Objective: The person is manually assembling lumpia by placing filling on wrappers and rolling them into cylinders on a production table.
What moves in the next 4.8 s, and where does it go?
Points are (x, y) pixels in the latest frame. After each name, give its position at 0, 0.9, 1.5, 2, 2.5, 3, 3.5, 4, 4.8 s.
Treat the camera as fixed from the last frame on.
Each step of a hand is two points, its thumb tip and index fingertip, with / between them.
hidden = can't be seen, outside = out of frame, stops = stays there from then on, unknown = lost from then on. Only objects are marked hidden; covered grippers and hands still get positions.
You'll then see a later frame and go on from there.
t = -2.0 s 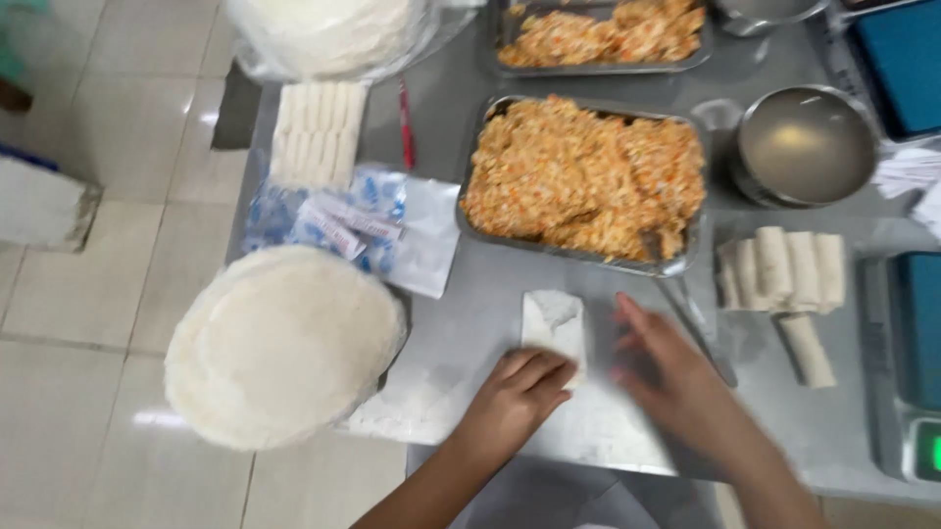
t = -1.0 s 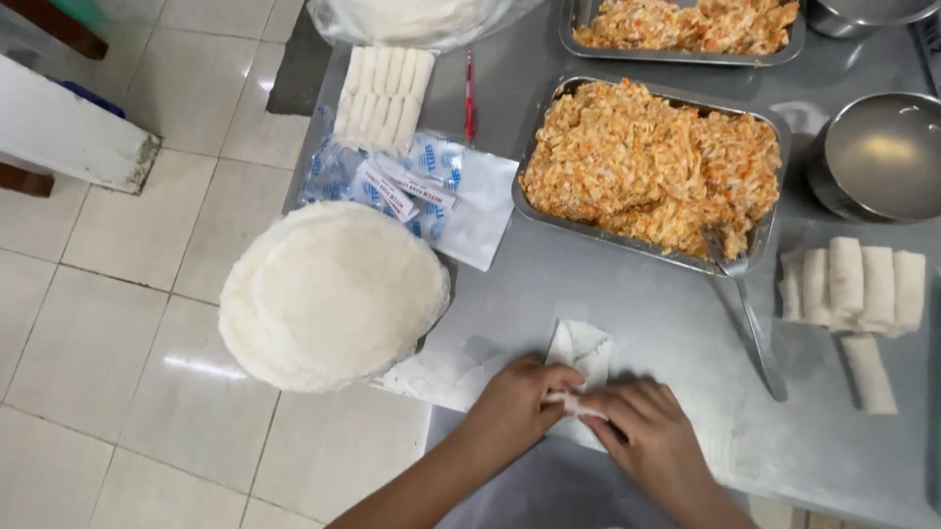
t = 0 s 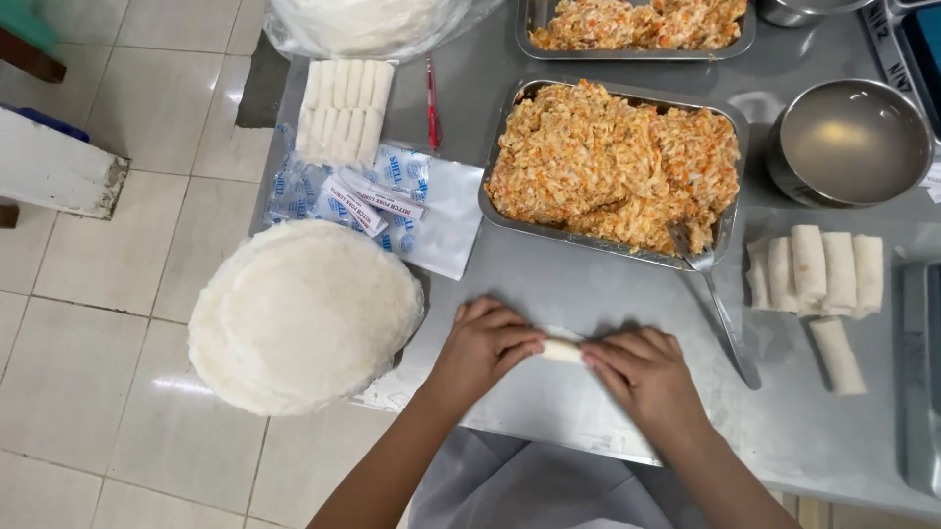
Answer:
white lumpia roll: (562, 350) (830, 340) (845, 356) stops
thin wrapper made into a lumpia roll: hidden hidden hidden hidden hidden hidden (393, 373) (611, 467) (581, 354)
metal fork: (718, 306) (718, 306) (718, 306) (718, 306) (718, 306) (718, 306) (718, 306) (718, 306) (654, 232)
thin bunch of round wrappers: (309, 316) (314, 318) (513, 342) (540, 367) (548, 385) (553, 376) (651, 363) (312, 320) (312, 320)
left hand: (541, 349)/(546, 336) (383, 364)/(368, 326) (543, 407)/(544, 407) (589, 402)/(580, 392) (515, 357)/(493, 381) (499, 347)/(486, 346) (334, 373)/(326, 385) (516, 423)/(527, 431) (586, 290)/(552, 256)
right hand: (586, 365)/(581, 346) (794, 375)/(818, 358) (616, 422)/(614, 373) (611, 399)/(617, 381) (618, 444)/(613, 377) (608, 367)/(616, 327) (730, 340)/(731, 314) (695, 325)/(698, 292) (715, 268)/(683, 252)

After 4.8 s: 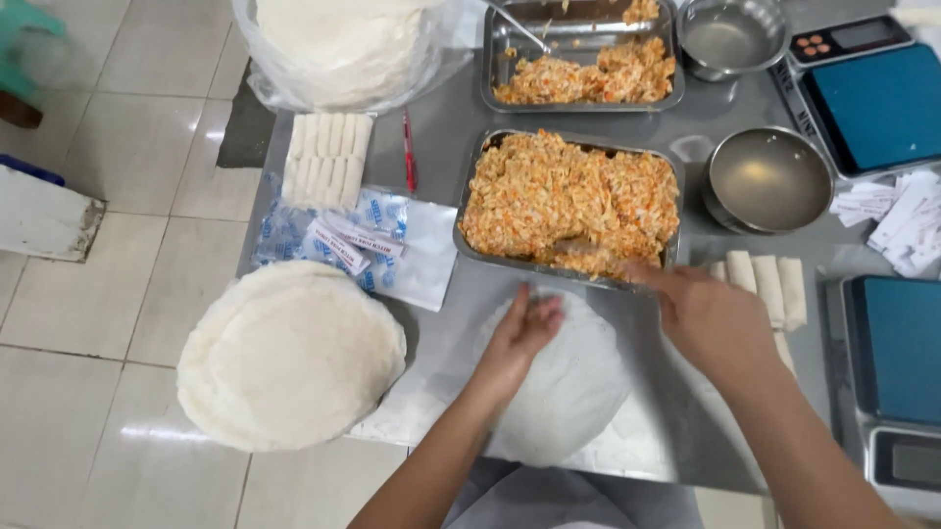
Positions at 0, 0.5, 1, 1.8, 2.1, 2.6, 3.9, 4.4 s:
thin wrapper made into a lumpia roll: (556, 376) (556, 376) (548, 375) (548, 373) (541, 382) (535, 380) (554, 379) (549, 414)
metal fork: (610, 262) (586, 396) (607, 406) (683, 320) stops
left hand: (555, 315)/(524, 285) (517, 436)/(515, 414) (546, 456)/(538, 440) (544, 367)/(545, 363) (549, 403)/(542, 393) (489, 393)/(500, 382) (536, 412)/(567, 404) (548, 445)/(557, 438)
right hand: (664, 291)/(637, 277) (645, 436)/(608, 396) (654, 437)/(625, 408) (581, 380)/(563, 363) (550, 404)/(544, 393) (519, 398)/(511, 391) (701, 273)/(717, 250) (563, 427)/(551, 351)

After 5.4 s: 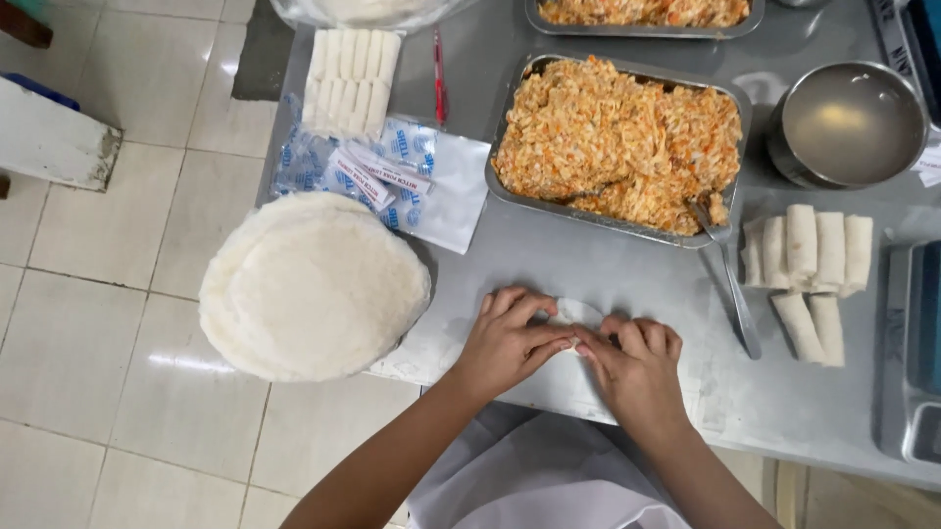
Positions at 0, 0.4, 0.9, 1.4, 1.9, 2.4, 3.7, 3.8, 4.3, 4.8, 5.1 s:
thin wrapper made into a lumpia roll: (575, 332) (581, 334) (584, 321) (839, 329) stops
thin bunch of round wrappers: (321, 287) (321, 287) (321, 287) (317, 285) (403, 319) (598, 321) (573, 336) (580, 343) (573, 346) stops
left hand: (570, 340)/(566, 333) (568, 338)/(572, 320) (572, 328)/(579, 306) (385, 329)/(405, 275) (336, 310)/(362, 305) (589, 397)/(585, 388) (603, 344)/(599, 318) (585, 320)/(578, 311) (605, 348)/(616, 310) (618, 325)/(627, 299) (597, 303)/(608, 285)
right hand: (580, 350)/(580, 338) (597, 349)/(596, 323) (593, 338)/(591, 306) (822, 363)/(854, 349) (657, 422)/(625, 379) (682, 358)/(658, 347) (624, 345)/(641, 329) (631, 340)/(643, 328) (622, 367)/(627, 360) (623, 363)/(636, 383) (628, 372)/(637, 387)

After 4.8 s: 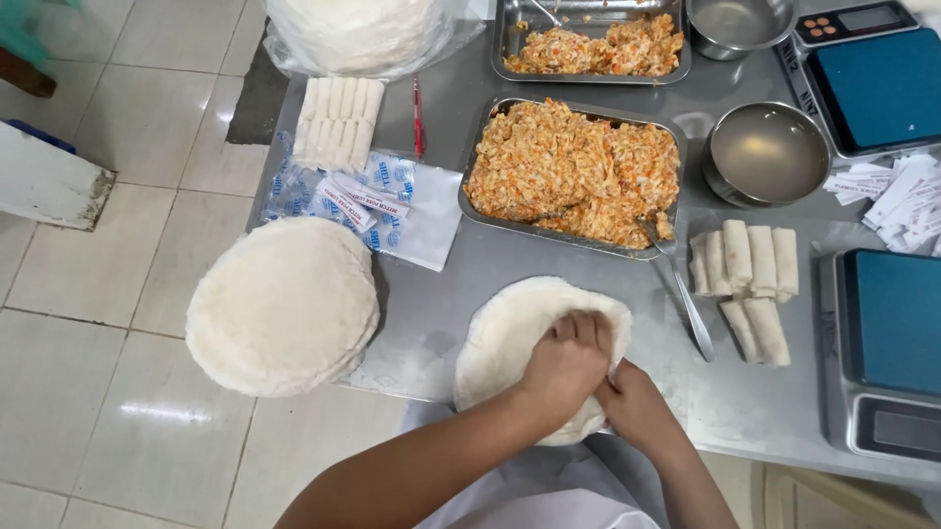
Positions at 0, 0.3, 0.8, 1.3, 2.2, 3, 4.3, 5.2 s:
thin bunch of round wrappers: (538, 356) (542, 363) (538, 366) (561, 326) (545, 319) (527, 329) (539, 354) (523, 329)
crumpled white wrapper: hidden hidden (569, 308) (307, 342) (277, 328) (277, 328) (277, 328) hidden
round white wrapper: hidden hidden hidden hidden hidden hidden (400, 369) (285, 317)
left hand: (585, 335)/(591, 310) (567, 317)/(576, 301) (565, 311)/(578, 283) (263, 328)/(270, 307) (566, 358)/(563, 361) (558, 354)/(558, 341) (341, 335)/(318, 333) (546, 361)/(546, 361)
right hand: (593, 373)/(605, 392) (597, 381)/(607, 396) (601, 375)/(595, 347) (614, 344)/(615, 331) (595, 362)/(606, 329) (584, 350)/(590, 332) (588, 308)/(594, 316) (587, 393)/(601, 330)

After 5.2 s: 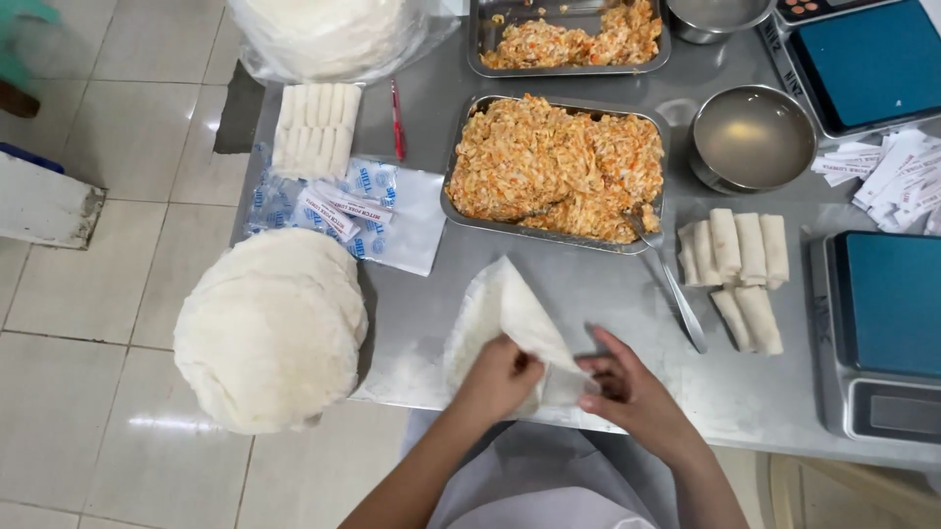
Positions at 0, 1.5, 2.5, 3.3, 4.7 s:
thin wrapper made into a lumpia roll: hidden (585, 366) (603, 329) (546, 329) (531, 306)
metal fork: (669, 279) (669, 279) (669, 279) (654, 267) (546, 333)
thin bunch of round wrappers: (512, 332) (532, 374) (522, 344) (267, 337) (267, 337)
left hand: (537, 363)/(536, 362) (538, 315)/(538, 316) (486, 307)/(485, 304) (532, 373)/(544, 344) (511, 377)/(509, 373)
right hand: (579, 393)/(591, 328) (605, 313)/(597, 316) (562, 342)/(559, 301) (672, 324)/(673, 286) (621, 375)/(596, 346)

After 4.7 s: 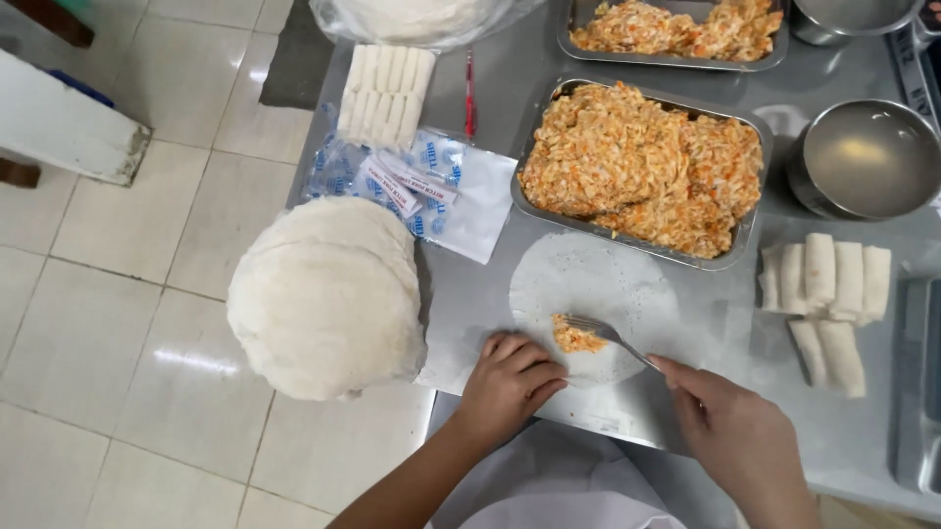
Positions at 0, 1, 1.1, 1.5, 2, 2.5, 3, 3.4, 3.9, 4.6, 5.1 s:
thin wrapper made into a lumpia roll: (594, 309) (585, 324) (590, 335) (582, 340) (575, 325) (612, 340) (591, 318) (593, 344) (582, 368) (589, 345) (598, 327)
metal fork: (625, 345) (751, 275) (763, 286) (784, 309) stops
left hand: (565, 380)/(563, 375) (569, 381)/(564, 376) (578, 337)/(573, 336) (579, 367)/(576, 359) (515, 344)/(528, 329) (577, 365)/(617, 354) (594, 368)/(604, 350) (572, 372)/(601, 371) (588, 403)/(583, 379) (588, 363)/(586, 345) (569, 327)/(591, 309)
right hand: (679, 391)/(654, 357) (765, 328)/(755, 285) (752, 303)/(743, 262) (586, 373)/(577, 355) (549, 357)/(540, 345) (651, 376)/(655, 362) (667, 333)/(691, 269) (697, 334)/(684, 272) (592, 401)/(603, 340) (594, 370)/(593, 339) (617, 337)/(606, 309)

